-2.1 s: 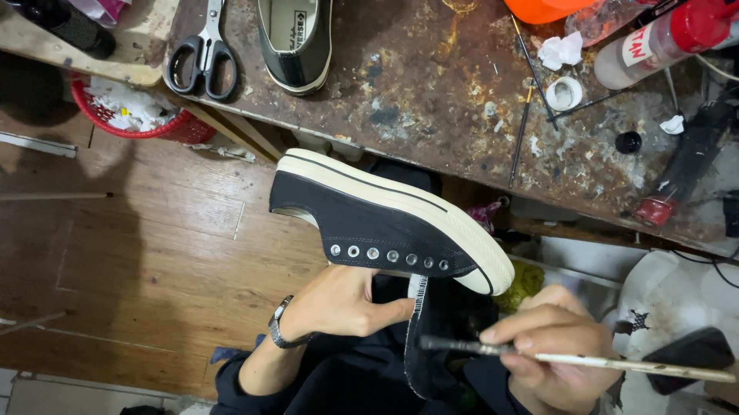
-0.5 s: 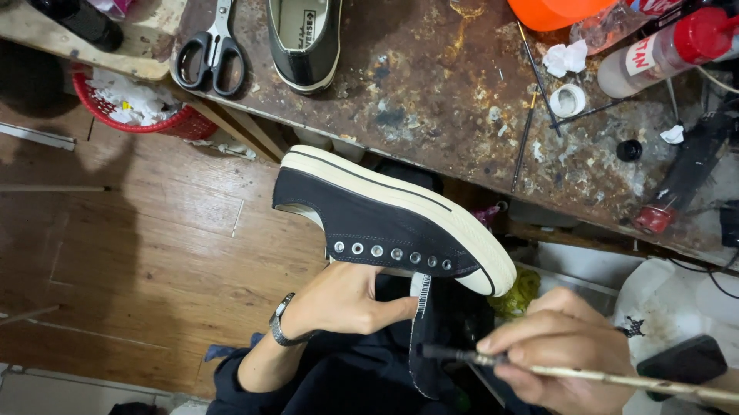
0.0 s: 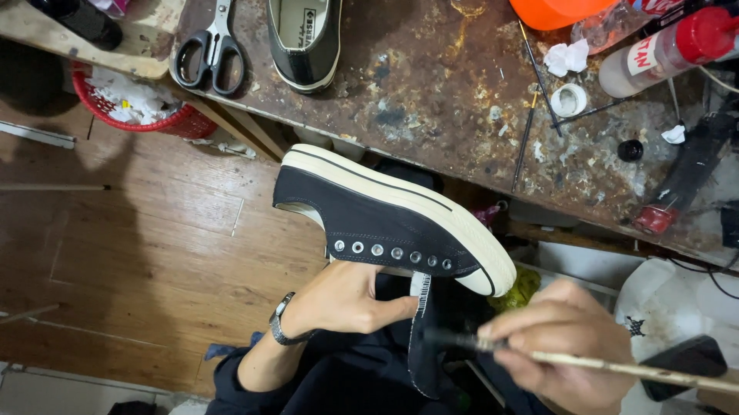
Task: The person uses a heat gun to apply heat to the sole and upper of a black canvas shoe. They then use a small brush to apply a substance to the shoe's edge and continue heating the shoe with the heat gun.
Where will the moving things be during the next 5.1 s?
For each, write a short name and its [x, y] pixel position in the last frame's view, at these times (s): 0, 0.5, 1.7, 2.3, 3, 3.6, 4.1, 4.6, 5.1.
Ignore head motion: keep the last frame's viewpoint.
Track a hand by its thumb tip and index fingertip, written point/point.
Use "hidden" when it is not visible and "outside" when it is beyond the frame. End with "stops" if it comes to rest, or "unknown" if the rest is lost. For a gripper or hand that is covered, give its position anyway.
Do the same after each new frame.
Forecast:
black canvas shoe: [390, 222] [392, 222] [368, 217] [372, 216] [398, 221] stops
wooden-handled paintbrush: [577, 362] [581, 370] outside outside [577, 323] [579, 337] [586, 333] [592, 337] [592, 339]
left hand: [420, 302]/[426, 271] [421, 302]/[425, 273] [413, 291]/[395, 251] [417, 289]/[402, 246] [429, 297]/[429, 264] [426, 302]/[425, 265] [427, 299]/[430, 261] [427, 301]/[428, 263] [424, 304]/[417, 274]
right hand: [499, 349]/[509, 347] [494, 353]/[511, 351] [727, 152]/[737, 160] [721, 146]/[733, 151] [535, 307]/[553, 307] [518, 322]/[541, 318] [526, 320]/[546, 316] [521, 325]/[544, 320] [513, 326]/[533, 321]

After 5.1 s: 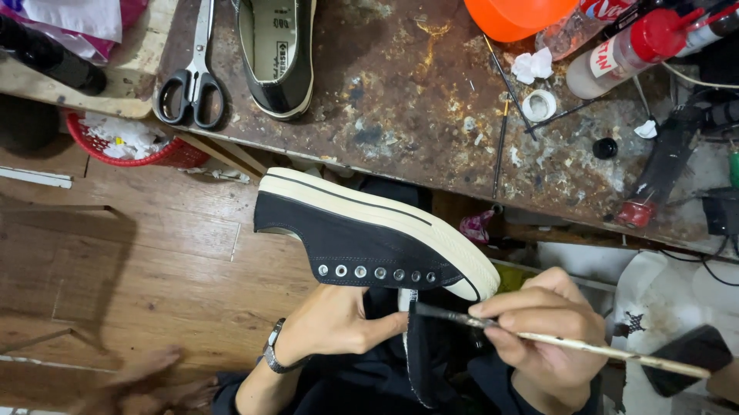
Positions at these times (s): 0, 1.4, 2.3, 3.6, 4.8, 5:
wooden-handled paintbrush: [558, 341] [556, 350] [562, 356] [569, 341] [557, 359] [558, 362]
right hand: [484, 334]/[503, 327] [485, 339]/[502, 329] [486, 347]/[505, 339] [493, 328]/[507, 324] [488, 355]/[500, 350] [487, 358]/[499, 351]

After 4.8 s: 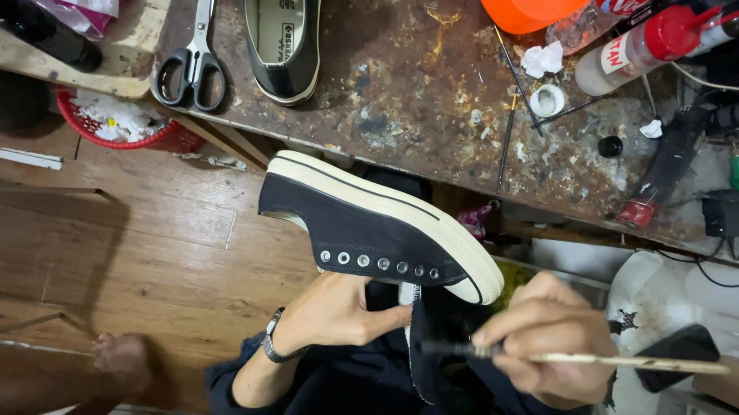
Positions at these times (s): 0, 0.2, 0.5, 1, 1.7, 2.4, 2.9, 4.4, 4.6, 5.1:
black canvas shoe: [378, 229] [378, 229] [379, 229] [378, 230] [378, 229] [376, 229] [350, 236] [334, 227] [346, 222] [344, 232]
wooden-handled paintbrush: [568, 357] [569, 361] [568, 370] [574, 357] [574, 328] [570, 346] [700, 343] [575, 157] stops
black heat gun with red nozzle: [669, 163] [669, 163] [669, 163] [669, 163] [669, 163] [669, 163] [669, 163] [702, 184] outside [680, 368]
left hand: [413, 310]/[417, 277] [411, 308]/[414, 279] [409, 311]/[413, 276] [409, 311]/[415, 275] [413, 312]/[416, 276] [410, 310]/[413, 271] [409, 290]/[408, 261] [408, 278]/[390, 230] [407, 273]/[390, 228] [420, 271]/[395, 224]
right hand: [497, 352]/[509, 347] [497, 354]/[508, 348] [494, 359]/[506, 355] [491, 338]/[508, 337] [490, 321]/[513, 315] [492, 353]/[507, 345] [712, 338]/[717, 340] [696, 169]/outside outside outside

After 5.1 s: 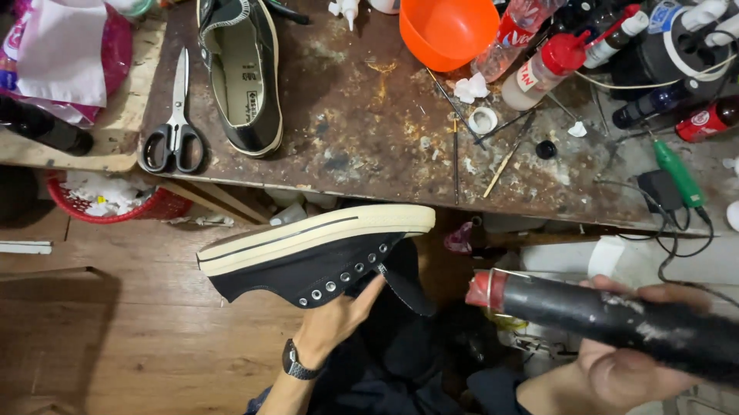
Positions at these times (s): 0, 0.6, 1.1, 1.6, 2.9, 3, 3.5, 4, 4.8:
black canvas shoe: [314, 254] [310, 253] [324, 254] [327, 254] [327, 248] stops
black heat gun with red nozzle: [612, 320] [602, 336] [593, 337] [588, 336] [563, 343] [562, 335] [554, 345] [548, 347] [550, 352]
left hand: [387, 279]/[357, 240] [382, 277]/[364, 245] [374, 303]/[378, 274] [354, 342]/[371, 257] [341, 339]/[362, 255] [331, 332]/[359, 257] [334, 328]/[364, 266] [347, 332]/[367, 266] [340, 338]/[369, 265]
right hand: [654, 348]/[695, 307] [603, 374]/[616, 308] [593, 348]/[606, 305] [572, 364]/[681, 308] [562, 362]/[643, 301] [564, 370]/[652, 294] [542, 367]/[662, 316] [523, 385]/[599, 315] [535, 388]/[610, 321]

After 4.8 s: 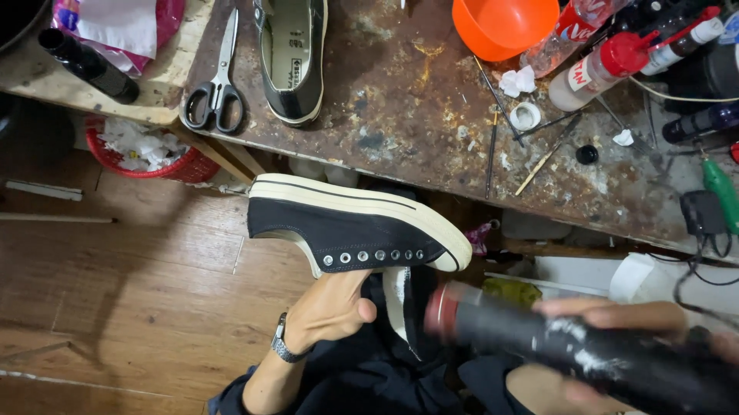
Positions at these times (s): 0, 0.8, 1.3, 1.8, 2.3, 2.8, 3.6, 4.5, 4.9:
black canvas shoe: [358, 225] [371, 217] [412, 166] [419, 141] [425, 133] stops
black heat gun with red nozzle: [583, 349] [612, 336] [675, 304] [661, 265] [622, 246] [577, 228] [572, 218] stops
left hand: [369, 306]/[398, 244] [383, 288]/[404, 249] [467, 131]/[441, 180] [553, 79]/[497, 111] [584, 38]/[522, 64] [378, 176]/[369, 164] [463, 132]/[419, 86] [465, 165]/[477, 105] [473, 158]/[479, 104]
right hand: [560, 384]/[655, 324] [612, 355]/[719, 324] [692, 316]/outside [663, 263]/outside [628, 245]/[682, 258] [584, 228]/[615, 230] [583, 216]/[610, 226] [585, 214]/[615, 225] [584, 214]/[620, 230]

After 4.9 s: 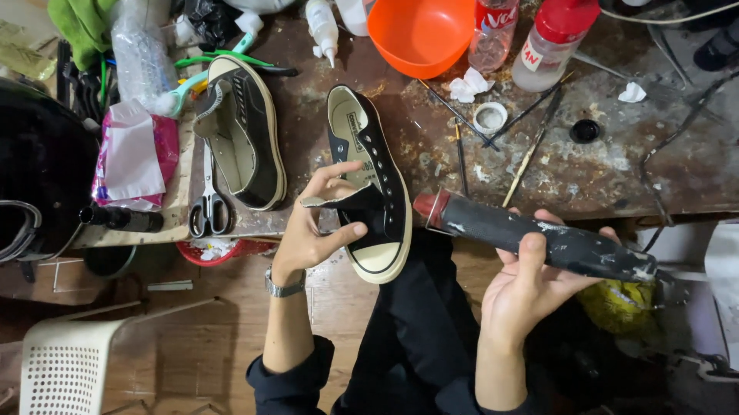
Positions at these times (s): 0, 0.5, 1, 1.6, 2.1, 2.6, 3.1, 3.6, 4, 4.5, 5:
black heat gun with red nozzle: [538, 239] [531, 241] [533, 240] [540, 265] [533, 266] [530, 258] [525, 256] [524, 255] [520, 255] [522, 265] [525, 280]
left hand: [368, 224]/[359, 169] [357, 225]/[356, 180] [275, 230]/[333, 195] [240, 277]/[338, 235] [236, 294]/[334, 243] [228, 316]/[324, 254] [234, 323]/[318, 255] [259, 322]/[319, 257] [278, 320]/[325, 256] [308, 304]/[324, 261] [314, 299]/[326, 262]
right hand: [536, 236]/[604, 236] [529, 241]/[596, 236] [543, 242]/[608, 234] [542, 265]/[614, 241] [526, 265]/[611, 245] [522, 254]/[610, 248] [519, 253]/[598, 245] [519, 249]/[589, 242] [513, 248]/[588, 245] [523, 262]/[590, 245] [530, 283]/[599, 255]

